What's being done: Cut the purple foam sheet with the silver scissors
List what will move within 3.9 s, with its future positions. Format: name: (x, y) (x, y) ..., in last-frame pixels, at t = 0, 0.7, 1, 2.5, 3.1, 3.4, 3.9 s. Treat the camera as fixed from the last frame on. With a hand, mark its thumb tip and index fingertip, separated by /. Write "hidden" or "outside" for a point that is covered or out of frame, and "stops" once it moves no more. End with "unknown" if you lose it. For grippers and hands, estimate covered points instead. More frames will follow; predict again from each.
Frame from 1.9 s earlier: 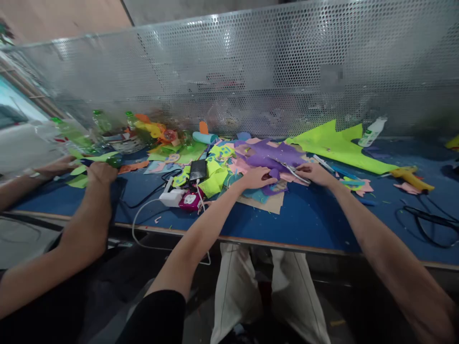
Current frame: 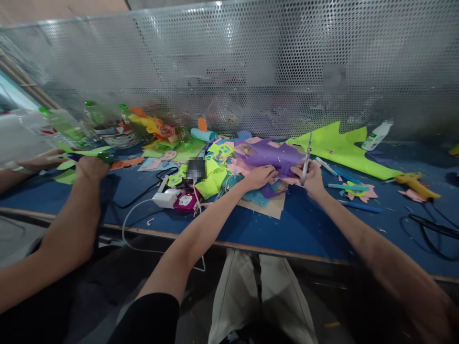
silver scissors: (307, 161) (308, 159) (306, 160) (320, 160) (316, 159) stops
left hand: (277, 173)/(274, 178) (278, 175)/(275, 179) (279, 168)/(271, 177) (281, 181)/(281, 167) (272, 165)/(264, 174) (274, 173)/(265, 179) unknown
right hand: (291, 168)/(300, 166) (289, 168)/(295, 167) (288, 169)/(294, 166) (297, 165)/(300, 163) (291, 169)/(290, 166) (288, 172)/(289, 168) (287, 173)/(288, 169)

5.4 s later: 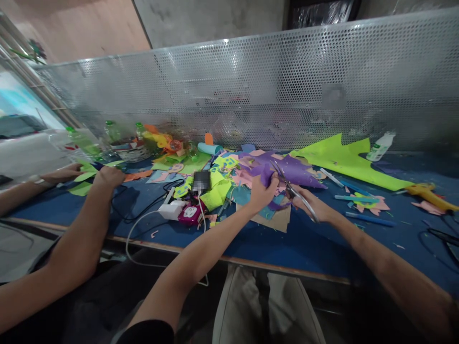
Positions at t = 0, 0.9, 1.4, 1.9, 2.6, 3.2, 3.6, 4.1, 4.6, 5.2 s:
silver scissors: (290, 188) (306, 172) (314, 175) (307, 180) (302, 181) (295, 188) (294, 187) (295, 182) stops
left hand: (276, 173)/(275, 185) (288, 179)/(281, 189) (280, 183)/(273, 191) (288, 197)/(287, 196) (285, 180)/(283, 184) (281, 173)/(274, 181) (283, 175)/(276, 183) (285, 175)/(280, 176) (282, 173)/(279, 181) (276, 169)/(277, 176)
right hand: (291, 202)/(290, 200) (302, 181)/(311, 171) (303, 181)/(306, 179) (293, 189)/(300, 186) (293, 187)/(296, 190) (290, 195)/(292, 198) (289, 195)/(290, 201) (290, 190)/(297, 196) stops

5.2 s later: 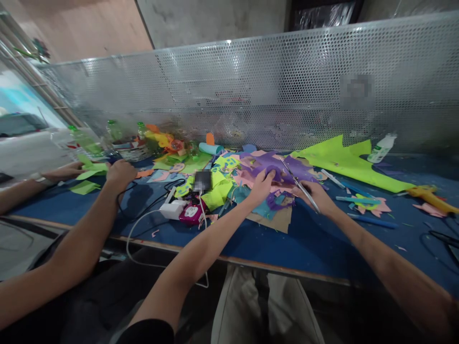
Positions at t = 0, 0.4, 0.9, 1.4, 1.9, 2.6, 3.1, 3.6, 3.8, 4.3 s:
left hand: (277, 169)/(278, 177) (276, 170)/(274, 181) (283, 176)/(281, 186) (282, 174)/(280, 185) (285, 178)/(281, 186) (283, 177)/(281, 186) (285, 178)/(281, 187) (280, 181)/(278, 194) stops
right hand: (293, 190)/(300, 195) (290, 191)/(298, 197) (290, 194)/(293, 199) (291, 193)/(296, 199) (291, 194)/(294, 200) (290, 195)/(290, 198) (290, 193)/(295, 200) (294, 198)/(289, 197) (293, 198)/(286, 194) (295, 197)/(291, 201)

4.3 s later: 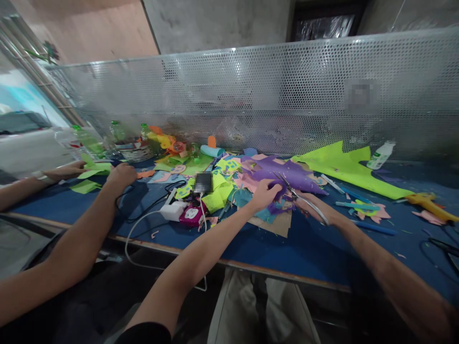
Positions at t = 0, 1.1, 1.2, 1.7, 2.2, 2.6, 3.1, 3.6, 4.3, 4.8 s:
silver scissors: (296, 194) (300, 183) (301, 182) (295, 178) (295, 184) (293, 183) (295, 185) (299, 188) (302, 187) (313, 173)
left hand: (281, 188)/(279, 199) (283, 183)/(284, 183) (284, 181)/(283, 185) (283, 178)/(275, 186) (292, 193)/(278, 197) (293, 203)/(286, 199) (289, 188)/(284, 196) (281, 177)/(281, 175) (285, 184)/(283, 184) (284, 182)/(284, 179)

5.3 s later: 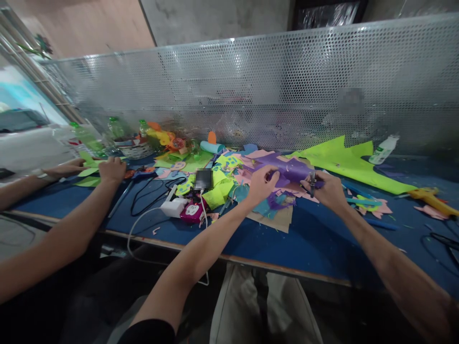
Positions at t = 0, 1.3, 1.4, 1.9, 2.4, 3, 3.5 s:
silver scissors: (312, 182) (297, 187) (297, 187) (302, 183) (308, 176) (310, 176) (304, 178)
left hand: (278, 172)/(279, 173) (287, 175)/(282, 181) (287, 175)/(282, 182) (288, 176)/(286, 179) (295, 195)/(291, 178) (295, 189)/(289, 190) (283, 175)/(276, 186)
right hand: (305, 181)/(311, 183) (292, 195)/(296, 200) (293, 194)/(297, 200) (297, 189)/(311, 195) (297, 186)/(301, 183) (295, 188)/(300, 185) (293, 189)/(298, 188)

